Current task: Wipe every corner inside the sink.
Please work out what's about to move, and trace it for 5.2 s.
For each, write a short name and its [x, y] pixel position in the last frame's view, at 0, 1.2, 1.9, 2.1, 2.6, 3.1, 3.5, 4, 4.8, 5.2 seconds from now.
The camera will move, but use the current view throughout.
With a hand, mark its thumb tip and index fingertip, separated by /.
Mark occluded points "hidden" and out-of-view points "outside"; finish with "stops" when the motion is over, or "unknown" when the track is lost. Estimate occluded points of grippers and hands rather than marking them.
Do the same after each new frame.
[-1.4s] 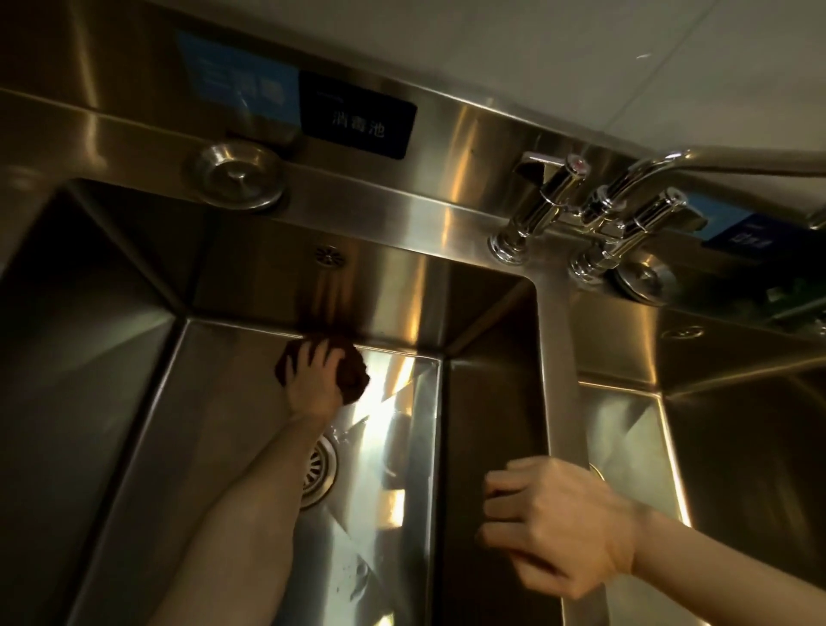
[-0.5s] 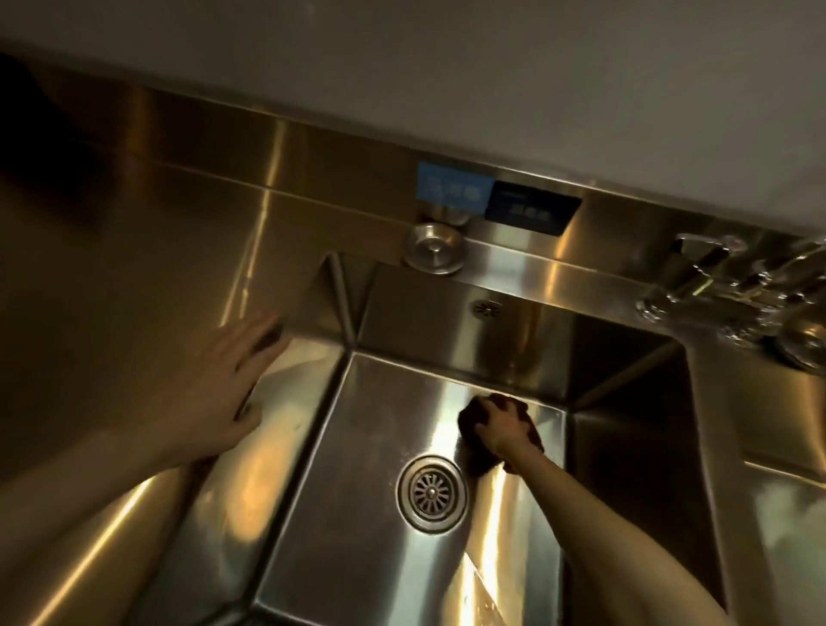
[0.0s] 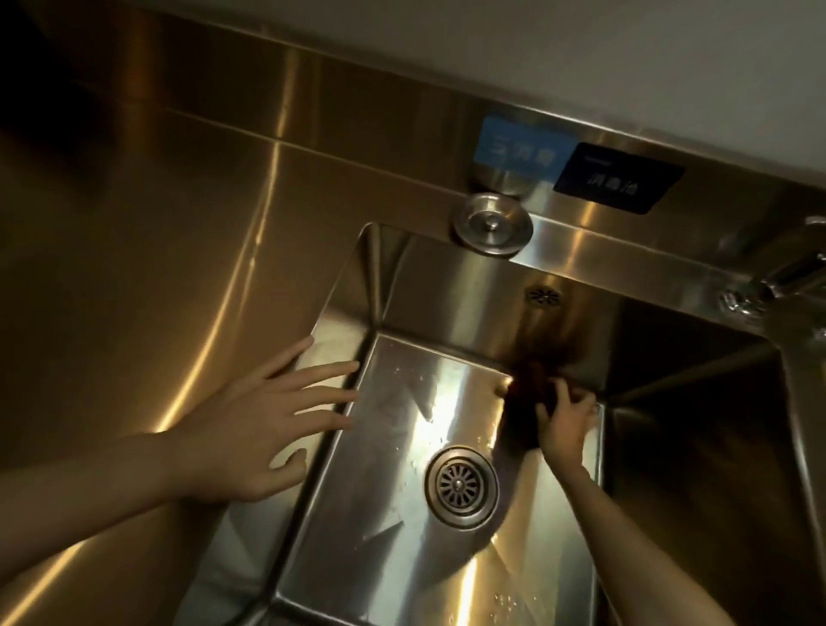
dark brown cloth: [537, 408] [460, 381] [434, 425] [395, 365] [380, 433] [369, 572] [386, 580] [324, 558] outside outside
left hand: [310, 451]/[354, 423] [298, 421]/[348, 371] [304, 418]/[334, 409] [308, 416]/[320, 419] [306, 409]/[311, 420] [309, 406]/[310, 422] [312, 409]/[310, 421] [312, 406]/[313, 419] [335, 505]/[369, 495] outside
right hand: [547, 408]/[557, 381] [463, 384]/[476, 360] [447, 480]/[426, 442] [367, 385]/[374, 361] [364, 470]/[360, 440] outside outside outside/[344, 618] outside outside

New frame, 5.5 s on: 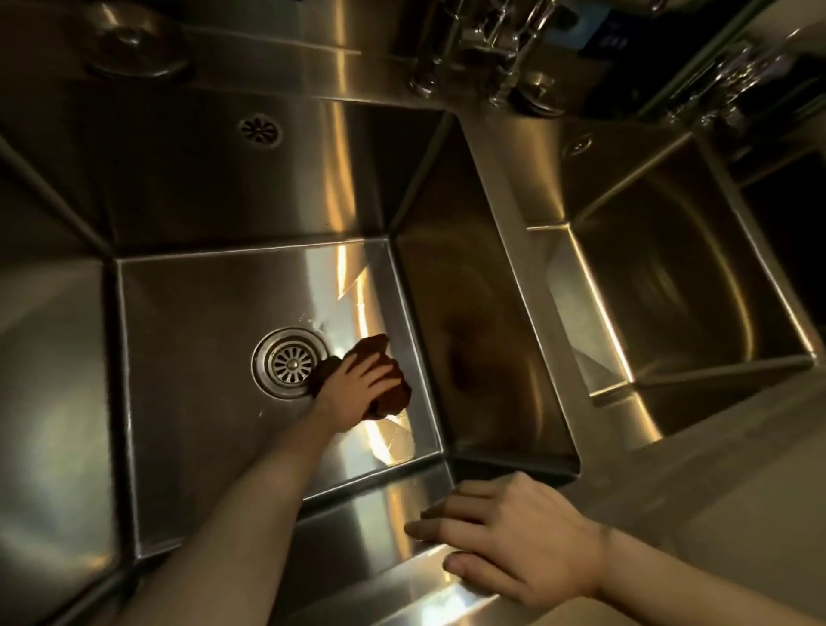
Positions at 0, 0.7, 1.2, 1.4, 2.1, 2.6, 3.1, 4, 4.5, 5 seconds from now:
dark brown cloth: [368, 379] [393, 382] [386, 368] [364, 300] [336, 258] [370, 313] [381, 347] [327, 279] [294, 236] [259, 265]
left hand: [338, 433]/[370, 407] [390, 418]/[421, 385] [380, 413]/[398, 409] [376, 349]/[391, 318] [352, 283]/[360, 260] [366, 375]/[387, 351] [291, 405]/[328, 376] outside outside outside
right hand: [439, 545]/[407, 525] [479, 525]/[434, 501] [503, 395]/[492, 388] [490, 362]/[486, 359] [484, 329]/[481, 329] [487, 336]/[483, 330] [445, 334]/[422, 323] [338, 264]/[333, 239] [315, 246]/[305, 222] [211, 278]/[244, 252]

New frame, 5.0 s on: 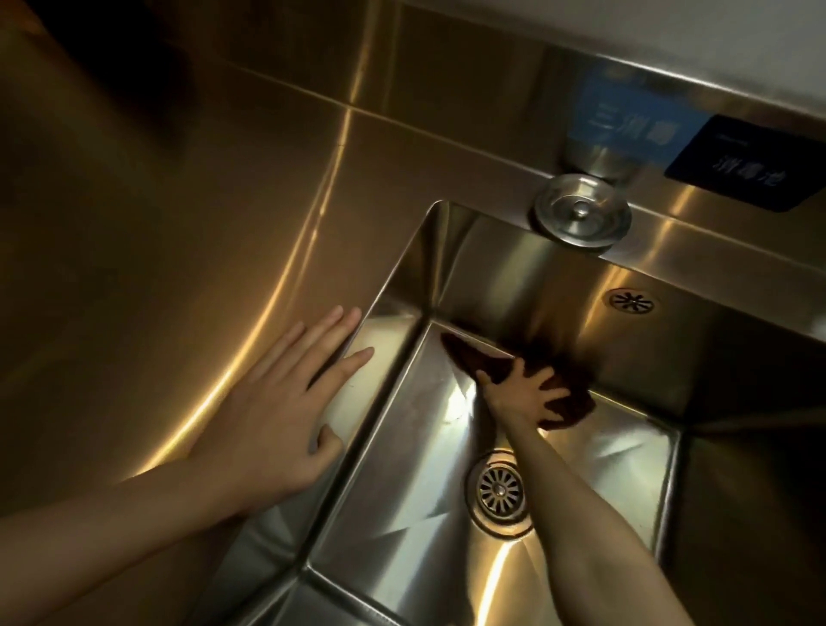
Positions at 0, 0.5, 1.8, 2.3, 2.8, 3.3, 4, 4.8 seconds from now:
dark brown cloth: [529, 386] [484, 389] [485, 597] [406, 571] [445, 389] [469, 396] [450, 315] [448, 361]
left hand: [335, 428]/[368, 350] [330, 422]/[367, 356] [327, 424]/[372, 383] [329, 423]/[367, 388] [331, 420]/[371, 385] [330, 421]/[371, 391] [332, 426]/[372, 400] [333, 427]/[366, 404]
right hand: [483, 372]/[520, 362] [460, 407]/[469, 349] outside [430, 614]/[417, 612] [431, 414]/[428, 359] [442, 434]/[452, 375] [460, 329]/[440, 291] [456, 390]/[437, 339]

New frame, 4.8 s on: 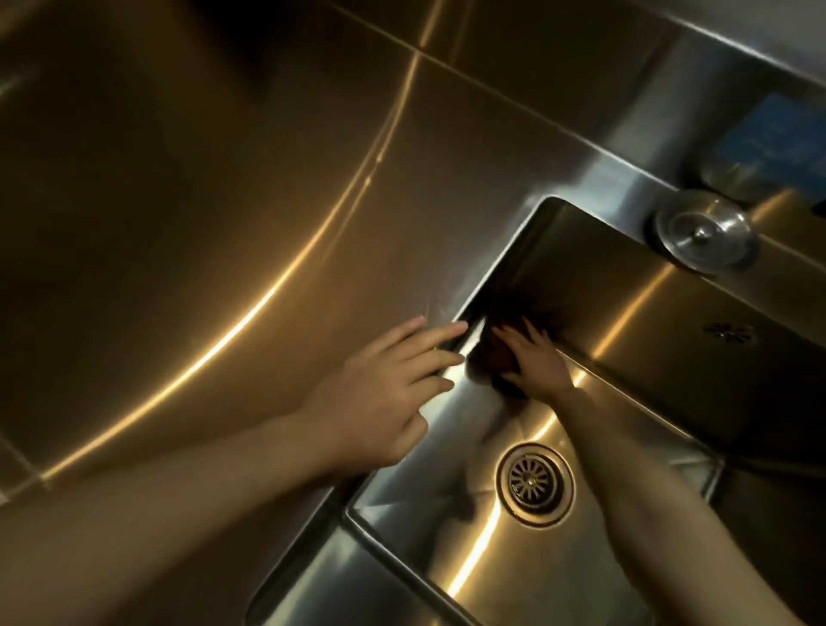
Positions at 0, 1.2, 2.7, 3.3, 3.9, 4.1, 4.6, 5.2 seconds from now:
dark brown cloth: [503, 351] [461, 387] outside outside outside outside outside outside
left hand: [421, 409]/[447, 390] [421, 406]/[438, 402] [418, 406]/[425, 391] outside outside outside outside outside
right hand: [505, 380]/[494, 327] [426, 431]/[440, 379] outside outside outside outside outside outside

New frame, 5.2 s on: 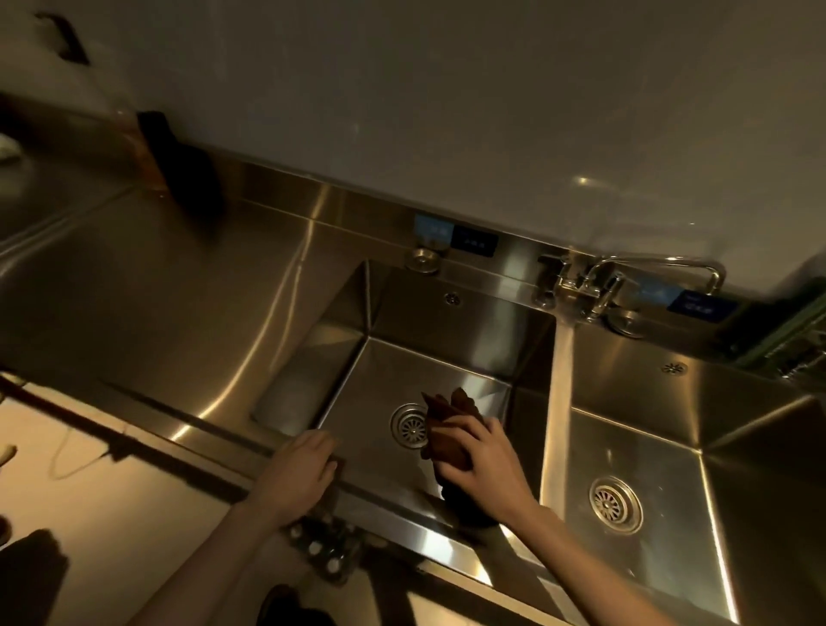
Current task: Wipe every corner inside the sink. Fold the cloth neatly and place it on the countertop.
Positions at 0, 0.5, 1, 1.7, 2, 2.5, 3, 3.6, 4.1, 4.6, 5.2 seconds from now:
dark brown cloth: [452, 441] [252, 365] [217, 355] [191, 355] [184, 351] [168, 339] [211, 301] [168, 272] [136, 306] [181, 373] [205, 347]
left hand: [335, 459]/[338, 444] [179, 393]/[185, 361] [157, 356]/[168, 334] [141, 351]/[164, 334] [175, 381]/[187, 344] [146, 285]/[138, 277] [188, 269]/[199, 265] [150, 245]/[146, 241] [92, 322]/[90, 317] [158, 310]/[168, 312] [195, 261]/[200, 252]
right hand: [438, 462]/[432, 425] [236, 373]/[243, 354] [231, 365]/[239, 328] [246, 381]/[238, 369] [223, 346]/[212, 331] [225, 303]/[236, 309] [259, 272]/[254, 265] [215, 268]/[219, 261] [176, 342]/[183, 334] [237, 341]/[231, 340] [257, 303]/[252, 298]

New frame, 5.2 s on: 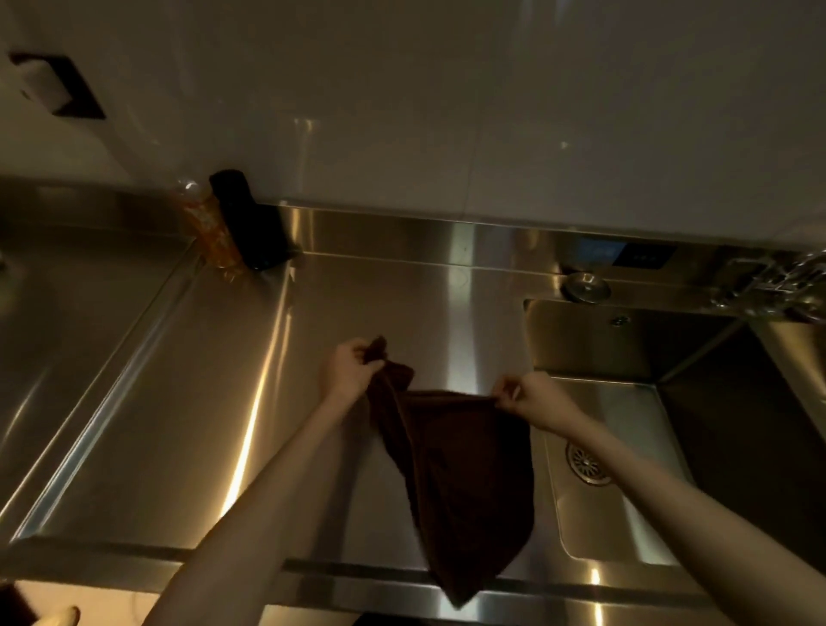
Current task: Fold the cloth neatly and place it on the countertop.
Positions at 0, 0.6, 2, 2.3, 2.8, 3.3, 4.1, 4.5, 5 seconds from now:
dark brown cloth: [462, 478] [410, 395] [460, 462] [442, 461] [442, 473] [462, 401] [434, 376] [428, 395] [428, 395]
left hand: [380, 365]/[371, 350] [285, 434]/[296, 420] [384, 414]/[391, 404] [311, 396]/[324, 392] [334, 426]/[330, 416] [402, 294]/[404, 271] [385, 321]/[388, 267] [383, 349]/[395, 337] [359, 476]/[368, 450]
right hand: [499, 404]/[493, 401] [515, 434]/[511, 425] [464, 404]/[450, 394] [478, 431]/[472, 424] [416, 388]/[412, 372] [472, 289]/[472, 266] [465, 299]/[469, 273] [454, 355]/[450, 346] [517, 476]/[511, 469]

